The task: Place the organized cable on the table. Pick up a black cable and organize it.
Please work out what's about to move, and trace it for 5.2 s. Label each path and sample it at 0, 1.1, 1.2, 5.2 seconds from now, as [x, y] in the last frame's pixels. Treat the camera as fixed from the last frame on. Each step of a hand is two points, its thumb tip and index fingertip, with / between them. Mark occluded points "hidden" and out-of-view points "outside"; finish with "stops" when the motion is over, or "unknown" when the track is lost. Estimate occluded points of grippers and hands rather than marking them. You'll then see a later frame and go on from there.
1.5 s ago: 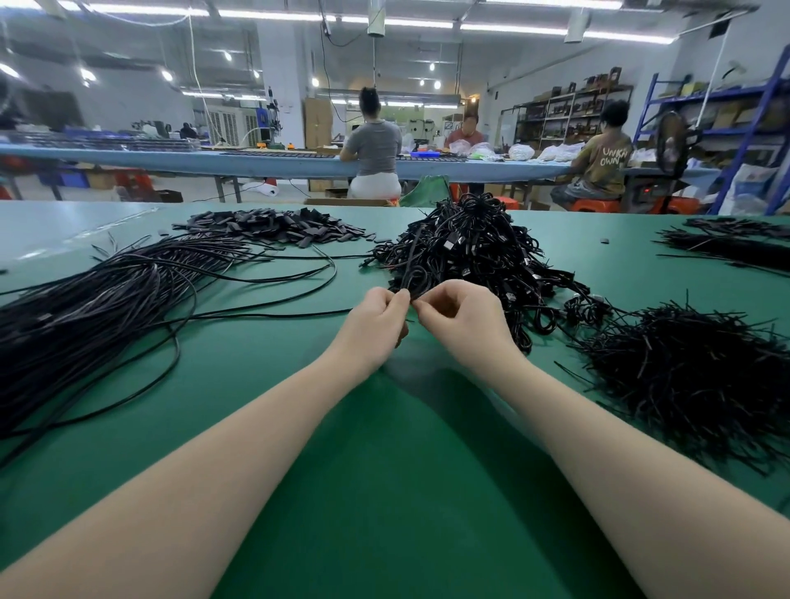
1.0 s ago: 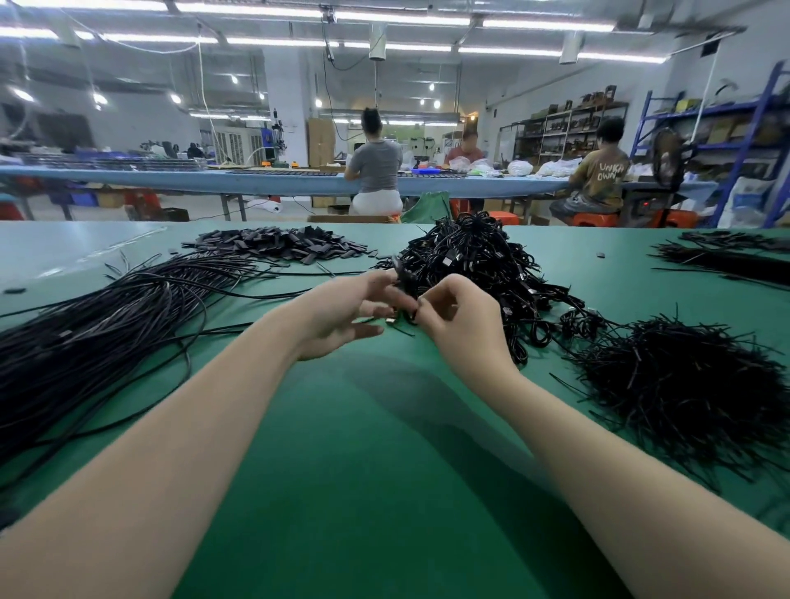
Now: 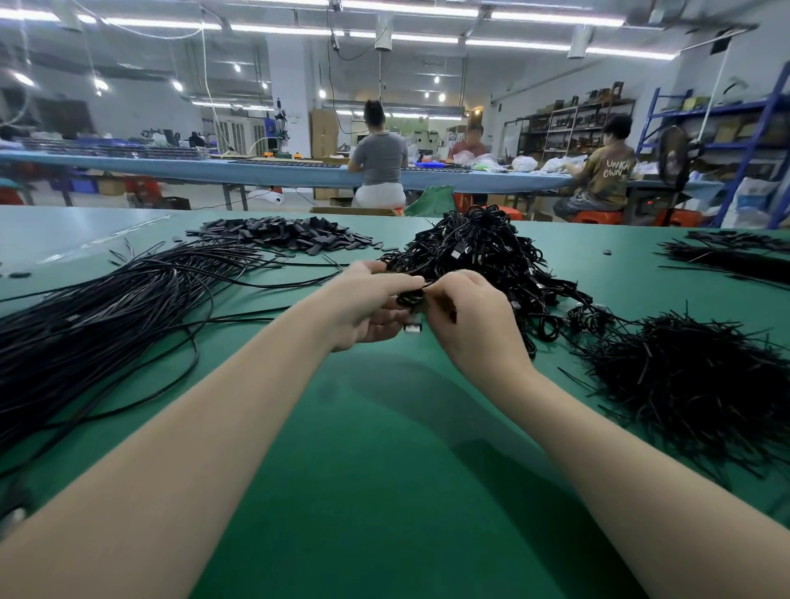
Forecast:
black USB cable: [411, 300] [393, 294] [396, 304] hidden
left hand: [423, 278]/[400, 272] [396, 300]/[383, 293] [403, 304]/[402, 309] [367, 114]/[373, 110]
right hand: [429, 294]/[429, 297] [424, 306]/[427, 314] [423, 307]/[427, 310] [419, 333]/[429, 291]

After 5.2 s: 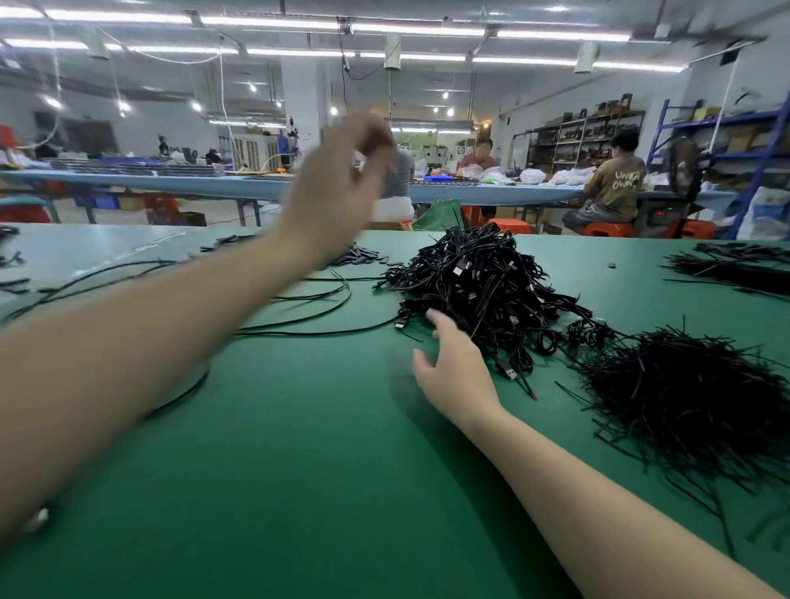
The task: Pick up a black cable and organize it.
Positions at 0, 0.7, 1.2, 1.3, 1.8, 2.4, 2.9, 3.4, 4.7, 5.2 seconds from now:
black USB cable: [336, 274] [410, 323] [385, 302] [376, 299] [368, 295] [367, 341] [364, 294] [368, 331] [393, 322] [402, 323]
left hand: [364, 146]/[369, 142] [414, 335]/[402, 324] [356, 296]/[349, 296] [340, 263]/[342, 273] [352, 205]/[396, 234] [385, 240]/[372, 276] [355, 222]/[377, 246] [406, 300]/[413, 341] [407, 263]/[408, 280] [402, 279]/[416, 297]
right hand: [417, 347]/[427, 306] [423, 328]/[412, 310] [451, 311]/[448, 335] [420, 322]/[421, 342] [382, 355]/[371, 371] [384, 347]/[388, 372] [372, 329]/[357, 352] [417, 294]/[409, 328] [403, 312]/[396, 327] [414, 322]/[402, 331]

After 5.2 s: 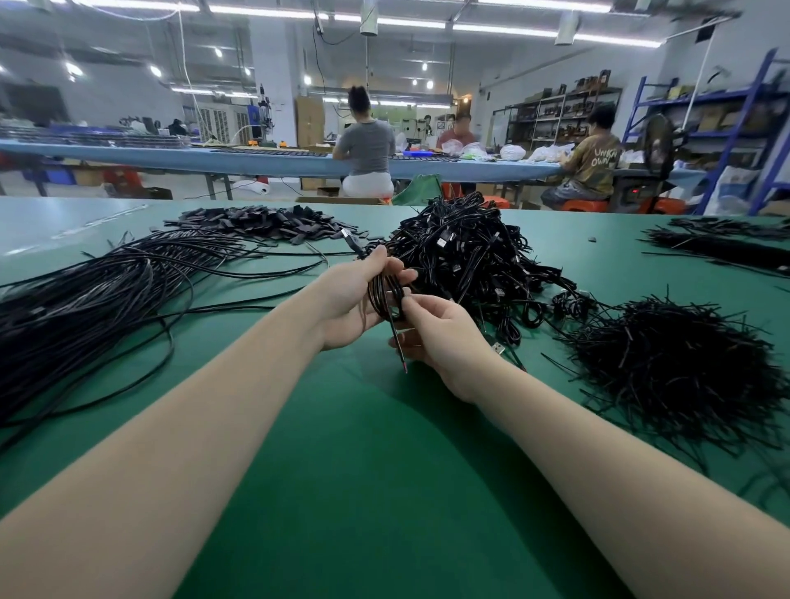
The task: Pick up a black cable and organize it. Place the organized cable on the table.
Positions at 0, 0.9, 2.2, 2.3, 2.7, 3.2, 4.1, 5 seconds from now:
black USB cable: [386, 296] [417, 287] [380, 273] [386, 278] [388, 280] [412, 300] [412, 273] [410, 288]
black twist tie: hidden hidden [545, 355] [546, 356] [504, 308] [416, 299] hidden hidden
left hand: [385, 249]/[401, 268] [414, 262]/[434, 284] [374, 285]/[366, 313] [381, 289]/[370, 316] [395, 288]/[378, 314] [422, 305]/[404, 321] [412, 276]/[410, 298] [396, 282]/[403, 294]
right hand: [399, 295]/[386, 304] [419, 297]/[423, 317] [530, 364]/[573, 347] [537, 370]/[560, 355] [499, 305]/[506, 308] [417, 296]/[422, 295] [415, 280]/[426, 279] [405, 298]/[405, 302]

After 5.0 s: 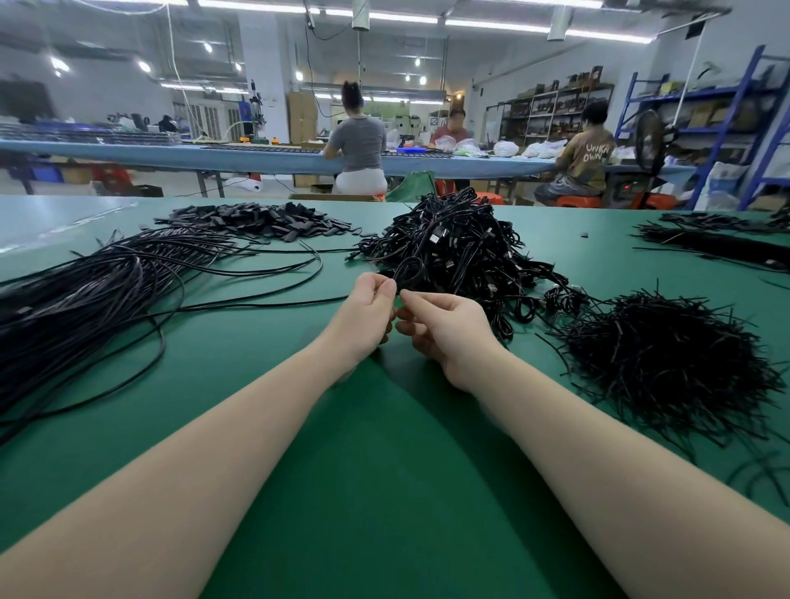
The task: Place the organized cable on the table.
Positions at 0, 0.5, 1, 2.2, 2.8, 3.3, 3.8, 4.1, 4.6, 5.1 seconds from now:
black USB cable: [402, 284] [401, 298] [391, 283] [394, 283] [409, 302] [401, 280] [402, 293] [403, 301] [390, 292] [370, 279]
left hand: [389, 279]/[396, 290] [400, 286]/[398, 299] [386, 257]/[392, 291] [391, 276]/[395, 277] [405, 297]/[419, 281] [404, 277]/[405, 287] [411, 303]/[419, 281] [413, 277]/[408, 266] [389, 281]/[380, 287] [365, 300]/[367, 311]
right hand: [398, 294]/[398, 299] [423, 301]/[419, 297] [401, 291]/[409, 299] [415, 281]/[415, 288] [422, 285]/[416, 288] [424, 278]/[417, 284] [421, 284]/[413, 285] [425, 278]/[419, 285] [421, 292]/[414, 297] [407, 272]/[403, 271]

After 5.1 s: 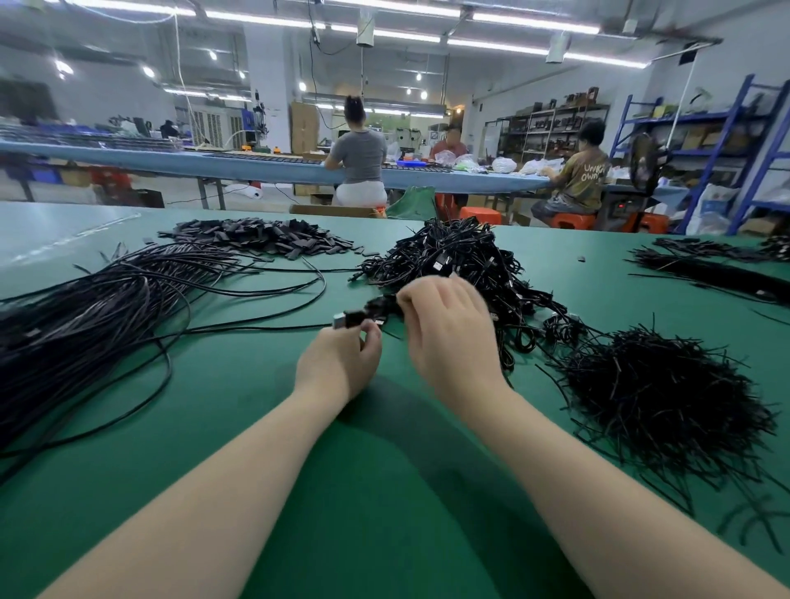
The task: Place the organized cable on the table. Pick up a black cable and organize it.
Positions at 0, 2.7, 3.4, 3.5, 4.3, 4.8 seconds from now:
black USB cable: hidden [318, 307] [438, 293] [432, 298] [359, 287] [391, 286]
left hand: [370, 328]/[371, 338] [412, 206]/[398, 208] [399, 300]/[400, 295] [398, 298]/[396, 284] [356, 200]/[393, 240] [389, 249]/[408, 296]
right hand: [413, 306]/[409, 306] [402, 322]/[445, 269] [492, 311]/[505, 286] [460, 307]/[480, 272] [369, 333]/[356, 342] [404, 290]/[390, 318]

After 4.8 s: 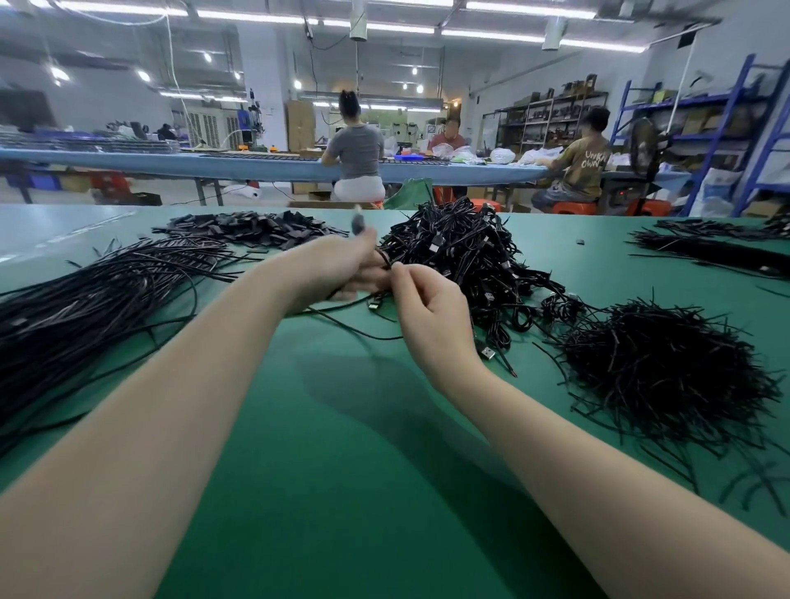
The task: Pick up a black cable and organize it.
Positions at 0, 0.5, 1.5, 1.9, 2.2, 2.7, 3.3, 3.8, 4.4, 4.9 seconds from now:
black USB cable: [380, 262] [329, 282] [355, 244] [373, 294] [391, 302] [393, 313] [414, 296] [413, 319] [381, 282] [378, 282]
left hand: [377, 225]/[399, 273] [394, 236]/[398, 306] [349, 189]/[393, 205] [387, 221]/[389, 240] [395, 252]/[402, 280] [394, 261]/[412, 283] [411, 274]/[426, 299] [381, 326]/[384, 330] [375, 295]/[363, 325] [378, 296]/[363, 327]
right hand: [393, 264]/[380, 293] [380, 270]/[416, 302] [368, 283]/[355, 310] [393, 280]/[379, 298] [399, 297]/[391, 303] [373, 301]/[389, 329] [425, 317]/[426, 332] [426, 320]/[426, 323] [553, 314]/[579, 306] [563, 315]/[571, 309]

